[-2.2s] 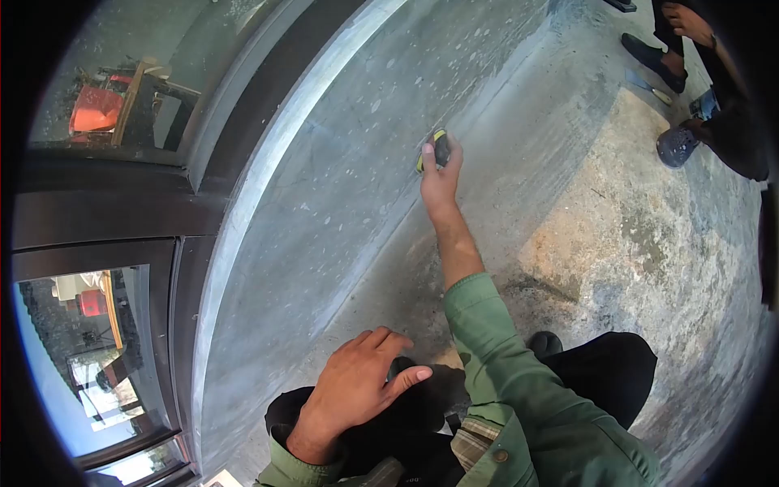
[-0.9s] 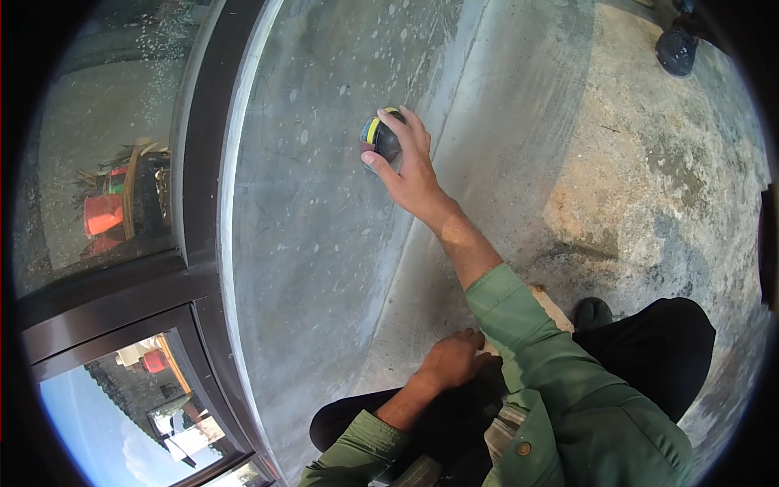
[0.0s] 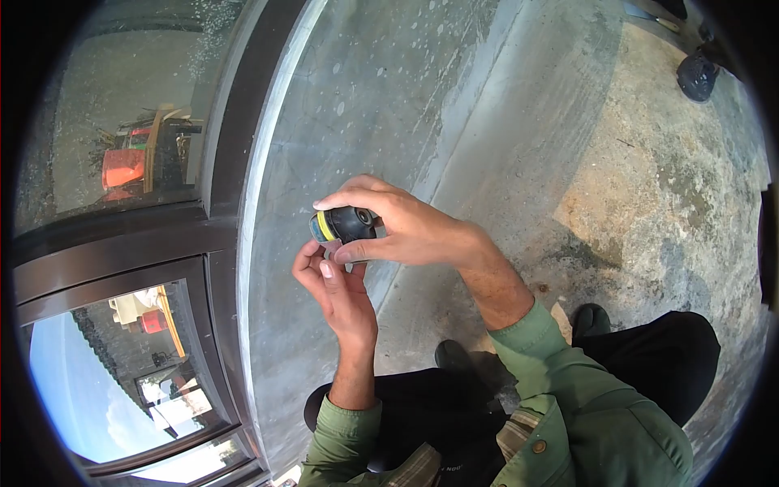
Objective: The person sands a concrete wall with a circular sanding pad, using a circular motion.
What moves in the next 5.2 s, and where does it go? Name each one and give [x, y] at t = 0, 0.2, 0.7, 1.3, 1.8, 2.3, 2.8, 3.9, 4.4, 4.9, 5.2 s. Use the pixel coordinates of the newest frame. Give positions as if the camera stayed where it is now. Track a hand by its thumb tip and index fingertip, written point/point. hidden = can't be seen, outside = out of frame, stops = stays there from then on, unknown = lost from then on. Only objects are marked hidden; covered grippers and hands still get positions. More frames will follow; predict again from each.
black and yellow circular sanding pad: [342, 225] [338, 242] [315, 256] [306, 274] [304, 276] [313, 279] [314, 280] [309, 278] [317, 285] [319, 284] [315, 290]
left hand: [313, 266]/[317, 239] [283, 268]/[313, 235] [272, 280]/[302, 245] [266, 290]/[289, 254] [259, 292]/[284, 258] [261, 284]/[291, 253] [264, 287]/[295, 254] [263, 285]/[295, 256] [263, 287]/[299, 255] [273, 286]/[301, 249] [262, 293]/[302, 252]
right hand: [342, 260]/[320, 212] [338, 283]/[310, 235] [327, 300]/[286, 261] [328, 304]/[286, 251] [329, 305]/[280, 246] [341, 301]/[291, 253] [340, 305]/[291, 256] [336, 302]/[286, 248] [344, 310]/[292, 256] [349, 312]/[293, 261] [349, 312]/[288, 262]

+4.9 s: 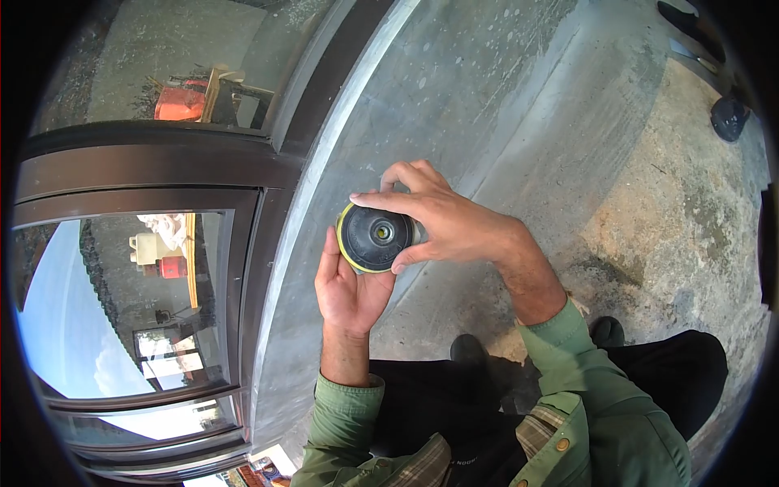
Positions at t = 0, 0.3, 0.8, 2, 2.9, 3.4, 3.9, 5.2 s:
black and yellow circular sanding pad: [375, 236] [374, 239] [375, 229] [369, 231] [378, 229] [385, 220] [501, 133] [495, 130]
left hand: [327, 232]/[364, 200] [319, 233]/[369, 199] [330, 218]/[369, 193] [344, 225]/[357, 202] [361, 222]/[360, 200] [373, 227]/[363, 197] [450, 291]/[435, 231] [416, 264]/[445, 237]
right hand: [399, 269]/[357, 208] [399, 269]/[353, 207] [404, 271]/[357, 189] [369, 267]/[340, 210] [387, 263]/[354, 214] [398, 255]/[368, 206] [488, 136]/[503, 111] [486, 134]/[503, 113]

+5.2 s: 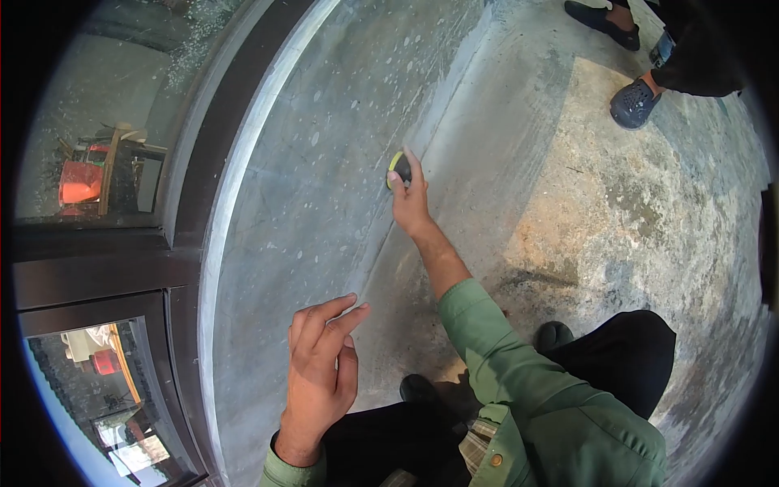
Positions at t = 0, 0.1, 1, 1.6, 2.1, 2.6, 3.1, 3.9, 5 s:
black and yellow circular sanding pad: [399, 169] [392, 189] [382, 221] [400, 177] [408, 147] [386, 174] [384, 156] [420, 100] [412, 77]
left hand: [342, 344]/[365, 313] [349, 341]/[376, 314] [343, 353]/[375, 331] [359, 338]/[381, 323] [387, 308]/[399, 293] [413, 312]/[424, 291] [393, 339]/[409, 313] [370, 362]/[394, 339] [371, 394]/[390, 380]
right hand: [390, 175]/[405, 149] [384, 190]/[400, 163] [376, 221]/[391, 196] [392, 179]/[408, 156] [401, 152]/[416, 129] [378, 181]/[393, 150] [371, 174]/[384, 138] [407, 106]/[421, 80] [397, 84]/[413, 54]

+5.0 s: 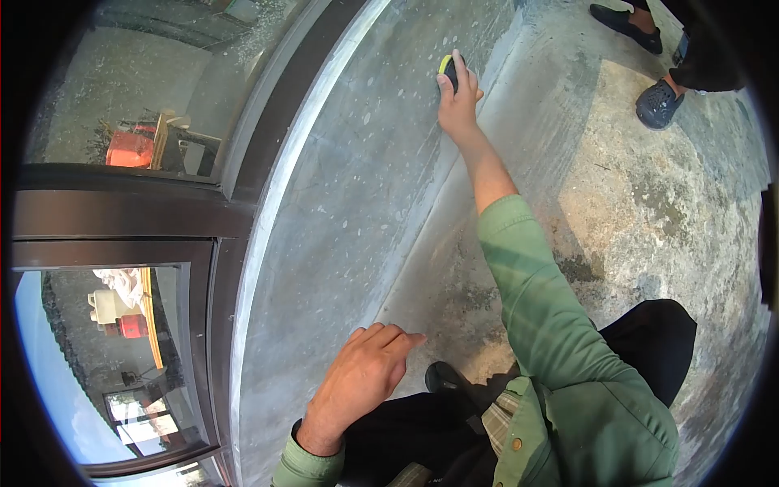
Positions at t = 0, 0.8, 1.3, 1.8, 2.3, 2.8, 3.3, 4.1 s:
black and yellow circular sanding pad: [450, 73] [417, 88] [421, 69] [428, 51] [434, 60] [432, 75] [440, 80] [376, 129]
left hand: [401, 356]/[420, 342] [423, 337]/[444, 321] [422, 339]/[447, 322] [430, 340]/[458, 322] [429, 345]/[457, 325] [430, 351]/[456, 332] stops
right hand: [438, 78]/[451, 52] [402, 110]/[401, 76] [408, 92]/[405, 58] [411, 72]/[415, 37] [417, 76]/[429, 42] [414, 90]/[426, 57] [425, 94]/[437, 61] [363, 155]/[365, 116]

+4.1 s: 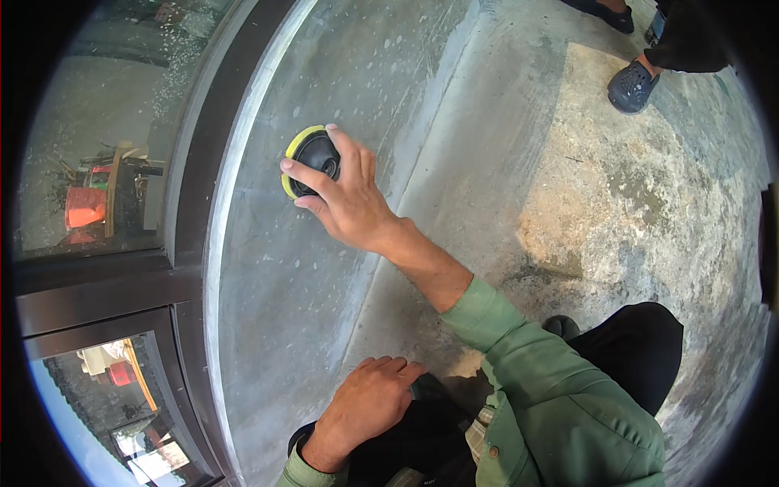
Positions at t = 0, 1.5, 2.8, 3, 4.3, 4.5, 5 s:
black and yellow circular sanding pad: [312, 163] [414, 28] [369, 245] [393, 187] [352, 179] [303, 257] [269, 277]
left hand: [401, 391]/[424, 369] [400, 385]/[418, 373] [408, 419]/[414, 401] [401, 426]/[406, 409] [408, 428]/[409, 412] [414, 419]/[411, 407] [414, 417]/[407, 408]
right hand: [302, 193]/[297, 151] [405, 29]/[422, 8] [359, 242]/[379, 215] [386, 184]/[405, 167] [341, 197]/[350, 158] [300, 284]/[278, 275] [278, 287]/[249, 289]

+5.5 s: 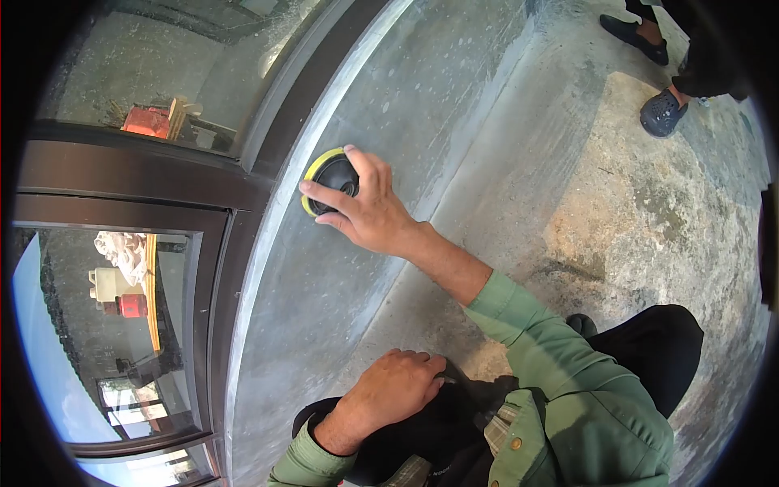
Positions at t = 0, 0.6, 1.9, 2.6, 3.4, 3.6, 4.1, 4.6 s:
black and yellow circular sanding pad: [331, 184] [336, 193] [434, 181] [409, 224] [425, 211] [434, 197] [462, 74] [470, 77]
left hand: [439, 382]/[435, 371] [442, 377]/[437, 367] [440, 383]/[438, 375] [437, 380]/[434, 372] [434, 386]/[431, 380] [430, 387]/[428, 380] [436, 345]/[441, 332] [423, 333]/[429, 320]
right hand: [323, 202]/[309, 170] [334, 206]/[310, 194] [428, 180]/[445, 162] [401, 226]/[421, 203] [417, 207]/[435, 192] [429, 188]/[443, 179] [454, 60]/[467, 51] [459, 65]/[465, 50]

